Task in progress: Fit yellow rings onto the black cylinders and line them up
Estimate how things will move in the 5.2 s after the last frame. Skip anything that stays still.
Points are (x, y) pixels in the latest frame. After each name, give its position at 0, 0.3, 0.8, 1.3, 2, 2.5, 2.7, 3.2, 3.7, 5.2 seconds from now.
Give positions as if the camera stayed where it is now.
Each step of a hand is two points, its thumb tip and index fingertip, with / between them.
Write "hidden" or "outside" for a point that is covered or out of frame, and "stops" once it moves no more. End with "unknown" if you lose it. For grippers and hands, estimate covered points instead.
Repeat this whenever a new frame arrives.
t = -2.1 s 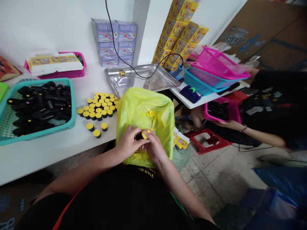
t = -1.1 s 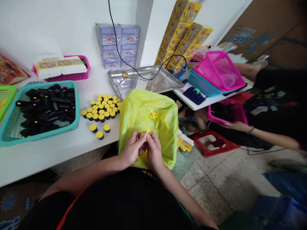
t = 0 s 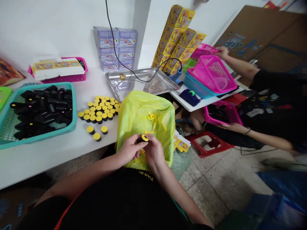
black cylinder: (141, 139) (142, 139) (142, 139) (141, 143) (140, 143) (141, 145) (139, 146) (139, 141) (144, 143) (88, 136)
yellow ring cap: (145, 137) (145, 138) (145, 138) (144, 139) (142, 139) (143, 141) (141, 142) (141, 137) (144, 141) (87, 134)
left hand: (148, 142)/(144, 143) (148, 142)/(144, 144) (148, 142)/(143, 145) (143, 135)/(140, 142) (142, 135)/(138, 140) (142, 135)/(139, 140) (143, 136)/(139, 142) (142, 131)/(139, 139) (142, 131)/(141, 141) (52, 128)/(55, 127)
right hand: (146, 136)/(145, 138) (147, 134)/(148, 138) (146, 133)/(149, 140) (144, 134)/(144, 140) (142, 134)/(143, 139) (142, 136)/(143, 141) (141, 136)/(143, 143) (142, 139)/(142, 136) (141, 144)/(141, 140) unknown

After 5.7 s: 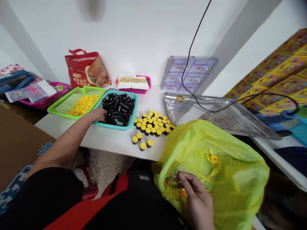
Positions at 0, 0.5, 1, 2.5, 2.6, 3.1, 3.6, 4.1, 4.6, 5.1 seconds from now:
black cylinder: hidden (119, 114) (203, 185) (181, 180) (189, 181) (199, 186) (205, 181) (199, 187) (197, 187) (195, 187)
left hand: (103, 122)/(104, 119) (125, 120)/(119, 114) (184, 173)/(193, 170) (179, 169)/(185, 167) (181, 172)/(188, 170) (204, 196)/(208, 180) (186, 180)/(197, 175) (202, 194)/(209, 184) (201, 197)/(205, 187) (200, 195)/(199, 188)
right hand: (178, 173)/(176, 174) (206, 171)/(201, 172) (199, 187)/(197, 184) (178, 183)/(176, 177) (182, 182)/(183, 175) (195, 188)/(195, 178) (206, 185)/(205, 176) (187, 186)/(194, 179) (184, 187)/(182, 183) (207, 186)/(207, 187)

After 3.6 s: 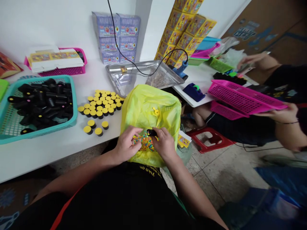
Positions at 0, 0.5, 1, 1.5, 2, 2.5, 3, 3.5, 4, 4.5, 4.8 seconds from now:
black cylinder: (152, 133) (146, 141) (144, 142) (144, 141) (144, 142) (141, 139) (135, 134) (138, 137) (137, 137) (141, 139) (142, 140)
yellow ring cap: (156, 112) (156, 112) (156, 112) (156, 112) (156, 112) (156, 112) (154, 110) (142, 135) (141, 135) (143, 135) (144, 136)
left hand: (138, 141)/(143, 132) (148, 144)/(150, 135) (147, 147)/(148, 138) (148, 145)/(147, 141) (148, 146)/(148, 140) (145, 142)/(144, 138) (137, 137)/(136, 135) (141, 141)/(139, 138) (144, 140)/(139, 138) (142, 132)/(140, 137) (144, 133)/(141, 137)
right hand: (153, 135)/(151, 129) (139, 144)/(142, 137) (144, 144)/(142, 142) (150, 136)/(150, 137) (157, 123)/(156, 126) (157, 113)/(156, 112) (153, 112)/(154, 115) (141, 131)/(144, 132) (140, 130)/(144, 135) (143, 130)/(145, 136) (145, 129)/(146, 138)

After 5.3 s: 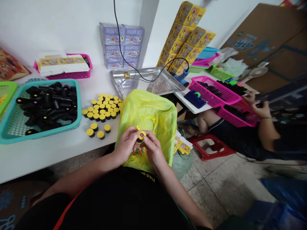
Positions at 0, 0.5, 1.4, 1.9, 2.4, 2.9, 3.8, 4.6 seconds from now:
black cylinder: (140, 139) (140, 142) (79, 144) (89, 140) stops
yellow ring cap: (142, 135) (142, 139) (82, 141) (88, 138) stops
black cylinder: hidden hidden hidden hidden hidden hidden (151, 138) (140, 146)
left hand: (141, 132)/(138, 137) (141, 133)/(141, 139) (91, 141)/(84, 143) (62, 127)/(60, 128) (60, 131)/(62, 127) (66, 121)/(55, 127) (146, 134)/(145, 133) (125, 134)/(126, 125)
right hand: (143, 136)/(140, 135) (143, 142)/(142, 138) (124, 152)/(124, 150) (123, 154)/(124, 152) (121, 152)/(122, 154) (126, 148)/(125, 149) (148, 141)/(146, 134) (137, 150)/(141, 145)

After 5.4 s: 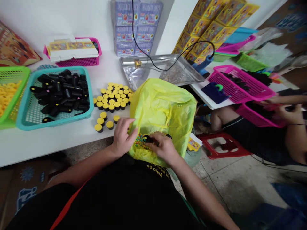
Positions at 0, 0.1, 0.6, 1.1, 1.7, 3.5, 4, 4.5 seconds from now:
basket lined with yellow bag: (162, 121) (163, 121) (164, 121) (162, 120) (173, 129) (165, 107) stops
black cylinder: (149, 139) (151, 138) (145, 139) (165, 129) (163, 140) (161, 107) stops
left hand: (136, 128)/(137, 121) (139, 132)/(140, 125) (152, 144)/(151, 135) (143, 132)/(138, 119) (142, 137)/(141, 133) (131, 135)/(133, 132) unknown
right hand: (145, 143)/(147, 140) (147, 143)/(150, 139) (147, 144)/(148, 140) (160, 133)/(165, 132) (157, 140)/(161, 136) (174, 111)/(175, 106) (160, 149)/(159, 152) (159, 149)/(157, 152)

